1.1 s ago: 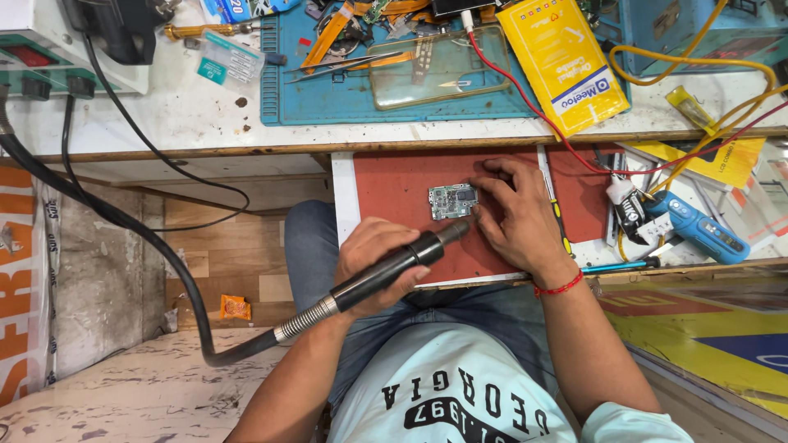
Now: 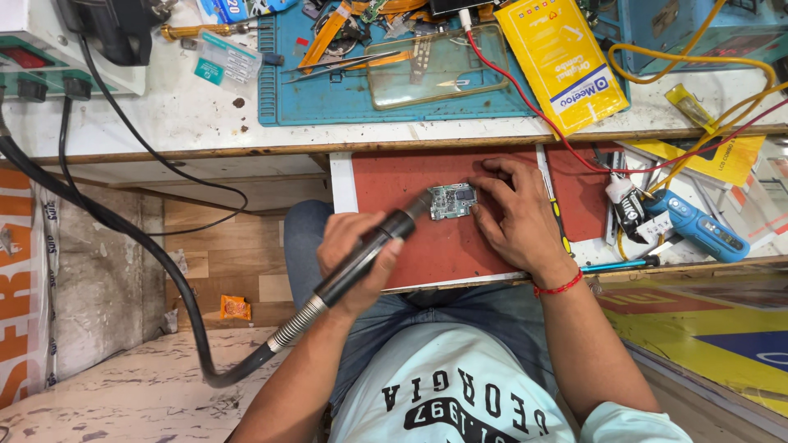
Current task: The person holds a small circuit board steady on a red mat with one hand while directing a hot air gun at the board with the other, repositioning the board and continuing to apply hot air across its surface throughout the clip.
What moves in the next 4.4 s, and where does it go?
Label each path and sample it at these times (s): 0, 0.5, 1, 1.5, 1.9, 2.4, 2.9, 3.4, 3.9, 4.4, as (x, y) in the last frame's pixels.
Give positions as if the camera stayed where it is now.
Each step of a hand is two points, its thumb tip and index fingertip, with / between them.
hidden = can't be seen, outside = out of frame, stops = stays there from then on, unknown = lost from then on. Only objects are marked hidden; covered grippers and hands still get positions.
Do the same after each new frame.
black hot air gun: (359, 262) (355, 259) (358, 269) (368, 268) (375, 275) (371, 270) (371, 271) (349, 241) (350, 241) (355, 247)
left hand: (402, 245)/(384, 220) (405, 246)/(388, 223) (405, 257)/(389, 233) (408, 256)/(391, 229) (414, 260)/(396, 232) (408, 253)/(389, 226) (409, 254)/(393, 225) (391, 227)/(381, 204) (392, 231)/(380, 206) (397, 236)/(384, 211)

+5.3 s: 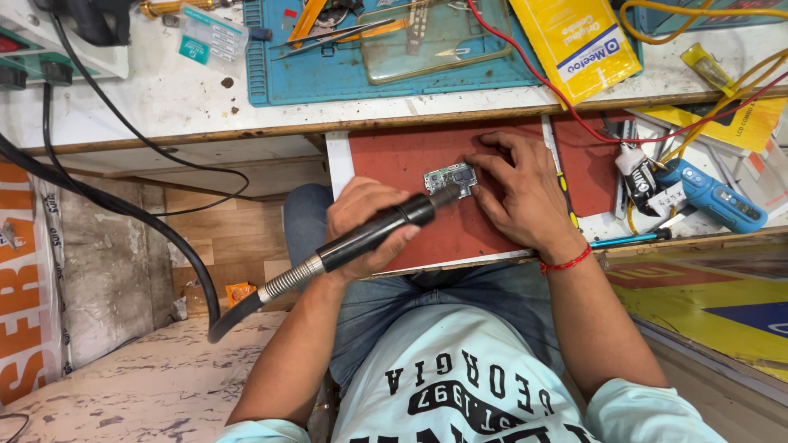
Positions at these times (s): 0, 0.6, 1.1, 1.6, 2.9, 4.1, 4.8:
black hot air gun: (371, 235) (369, 230) (370, 245) (355, 242) (359, 246) (365, 258) (372, 262)
left hand: (412, 220)/(398, 190) (414, 228)/(403, 196) (411, 234)/(401, 207) (394, 223)/(382, 201) (402, 232)/(388, 207) (399, 237)/(384, 213) (409, 245)/(395, 218)
right hand: (476, 188)/(470, 157) (477, 196)/(469, 159) (475, 193)/(469, 158) (459, 206)/(459, 164) (469, 201)/(465, 159) stops

